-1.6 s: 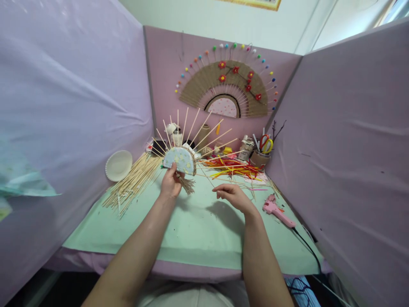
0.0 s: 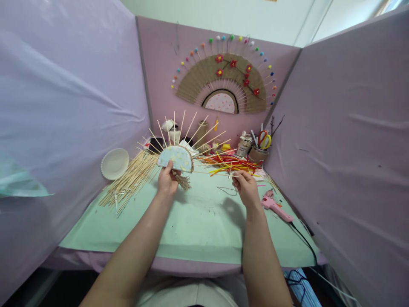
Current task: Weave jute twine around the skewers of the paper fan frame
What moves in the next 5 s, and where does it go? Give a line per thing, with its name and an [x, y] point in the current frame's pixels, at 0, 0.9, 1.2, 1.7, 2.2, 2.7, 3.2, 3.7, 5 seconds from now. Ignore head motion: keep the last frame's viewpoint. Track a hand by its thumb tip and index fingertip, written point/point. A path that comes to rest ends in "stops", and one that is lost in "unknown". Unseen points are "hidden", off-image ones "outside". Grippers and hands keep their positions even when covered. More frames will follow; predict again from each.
paper fan frame with skewers: [176, 158] [178, 158] [180, 158] [184, 163] [178, 162] [185, 163] [199, 170] [201, 171] [187, 163]
jute twine strand: [230, 185] [229, 189] [229, 189] [233, 186] [221, 180] [223, 186] [232, 184] stops
left hand: [172, 160]/[170, 157] [178, 159]/[172, 156] [181, 161]/[174, 158] [183, 163]/[179, 162] [175, 162]/[173, 159] [180, 163]/[180, 160] [193, 170]/[194, 167] [204, 180]/[205, 171] [192, 169]/[187, 160]
right hand: [235, 172]/[235, 178] [191, 200]/[194, 206] [195, 195]/[195, 200] [208, 182]/[206, 186] [219, 181]/[220, 187] [225, 185]/[224, 191] [211, 165]/[212, 169] [211, 172]/[208, 168] [211, 173]/[209, 167]

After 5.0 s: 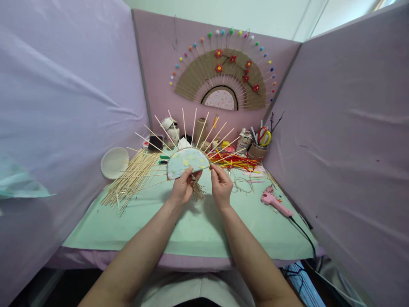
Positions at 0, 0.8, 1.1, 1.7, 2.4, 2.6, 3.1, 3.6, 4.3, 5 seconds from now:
paper fan frame with skewers: [188, 160] [201, 166] [202, 167] [202, 165] [202, 165] [202, 166] [202, 167] [208, 167] [199, 167] [200, 181]
jute twine strand: [234, 181] [239, 184] [239, 184] [238, 184] [243, 183] [244, 183] [246, 183] [247, 182] [237, 182] [231, 197]
left hand: [193, 167]/[188, 158] [199, 172]/[201, 167] [199, 172]/[206, 173] [201, 170]/[203, 174] [200, 170]/[199, 171] [199, 171]/[198, 171] [197, 169]/[198, 172] [208, 182]/[203, 169] [202, 182]/[205, 175] [202, 200]/[206, 198]
right hand: [213, 171]/[210, 165] [212, 170]/[210, 166] [211, 172]/[210, 166] [211, 172]/[207, 167] [222, 180]/[220, 177] [218, 178]/[219, 177] [216, 178]/[215, 177] [218, 176]/[216, 174] [222, 187]/[220, 187] [228, 211]/[225, 209]

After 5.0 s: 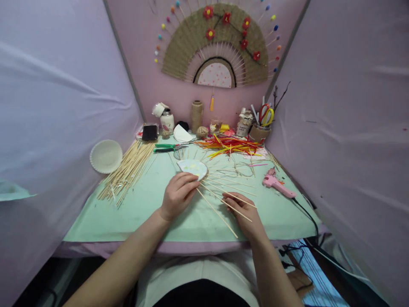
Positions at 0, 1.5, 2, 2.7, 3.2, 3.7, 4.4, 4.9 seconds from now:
paper fan frame with skewers: [194, 169] [191, 172] [190, 173] [189, 171] [185, 169] stops
jute twine strand: [229, 183] [210, 204] stops
left hand: [197, 189]/[201, 186] [211, 202]/[202, 181] [211, 202]/[202, 182] [210, 201]/[199, 180] [208, 200]/[195, 177] stops
right hand: [226, 198]/[223, 195] [215, 206]/[214, 208] [211, 204]/[208, 205] [212, 205]/[211, 211] [216, 203]/[216, 207] [221, 201]/[215, 201] [216, 202]/[213, 206] [212, 206]/[208, 202]

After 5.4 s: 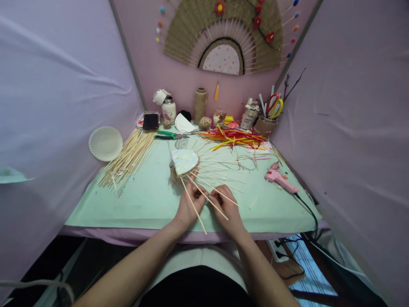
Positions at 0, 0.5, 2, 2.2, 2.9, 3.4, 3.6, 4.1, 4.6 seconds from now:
paper fan frame with skewers: [185, 161] [186, 161] [184, 160] [183, 162] [182, 161] [183, 161] [183, 162] [178, 157] [178, 157]
jute twine strand: [209, 195] [209, 194] [215, 190] [223, 169] [225, 165] [224, 163] [225, 164] [224, 165] [221, 166]
red and yellow scissors: [274, 108] [274, 108] [274, 108] [274, 108] [274, 108] [277, 93] [290, 94] [237, 184] [233, 192]
left hand: [209, 192]/[196, 170] [208, 191]/[196, 170] [207, 190]/[194, 170] [207, 192]/[195, 171] [206, 189]/[199, 174] [204, 189]/[197, 173] [205, 190]/[198, 174] [200, 185]/[190, 169] [195, 182]/[188, 172]
right hand: [212, 195]/[211, 200] [212, 193]/[211, 197] [225, 190]/[221, 192] [242, 167]/[244, 176] [276, 105]/[277, 110] [283, 80]/[281, 85] [302, 78]/[300, 81] [246, 199]/[240, 194] [235, 198]/[237, 190]

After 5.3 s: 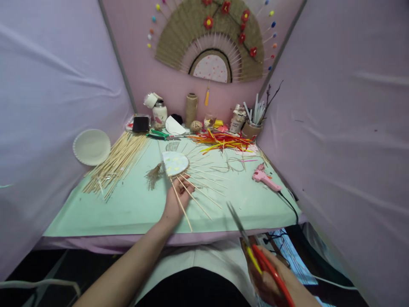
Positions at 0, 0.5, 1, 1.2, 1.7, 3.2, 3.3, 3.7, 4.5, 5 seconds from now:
paper fan frame with skewers: [176, 163] [178, 164] [178, 165] [178, 165] [177, 165] [173, 163] [175, 164] [177, 164] [176, 149] [178, 155]
jute twine strand: [214, 174] [211, 176] [211, 176] [211, 176] [210, 175] [231, 163] [231, 163] [230, 164] stops
red and yellow scissors: [218, 213] [213, 237] [210, 226] [210, 226] [214, 229] [211, 169] stops
left hand: [194, 184]/[189, 177] [196, 185]/[194, 179] [198, 188]/[195, 180] [198, 188]/[195, 180] [197, 187]/[193, 179] [196, 189]/[190, 176] [195, 193]/[191, 179] [169, 172]/[177, 173] [177, 160]/[179, 158] [178, 166]/[181, 162]

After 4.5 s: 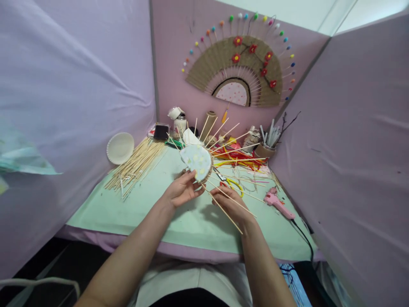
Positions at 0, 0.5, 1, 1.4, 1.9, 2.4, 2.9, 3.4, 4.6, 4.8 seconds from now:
paper fan frame with skewers: [198, 160] [199, 166] [200, 168] [200, 170] [195, 167] [194, 166] [196, 168] [195, 166] [204, 171] [204, 172]
left hand: [198, 171]/[199, 169] [198, 176]/[200, 173] [200, 179]/[201, 174] [200, 180]/[205, 177] [196, 176]/[200, 171] [194, 175]/[199, 169] [195, 176]/[200, 172] [195, 175]/[199, 171] [203, 182]/[209, 176] [203, 183]/[210, 177]
right hand: [214, 195]/[209, 195] [208, 180]/[207, 185] [214, 181]/[212, 186] [215, 184]/[219, 191] [217, 185]/[222, 192] [224, 187]/[216, 183] [218, 187]/[219, 181] [218, 184]/[218, 179] [218, 182]/[216, 184] [218, 183]/[217, 185]

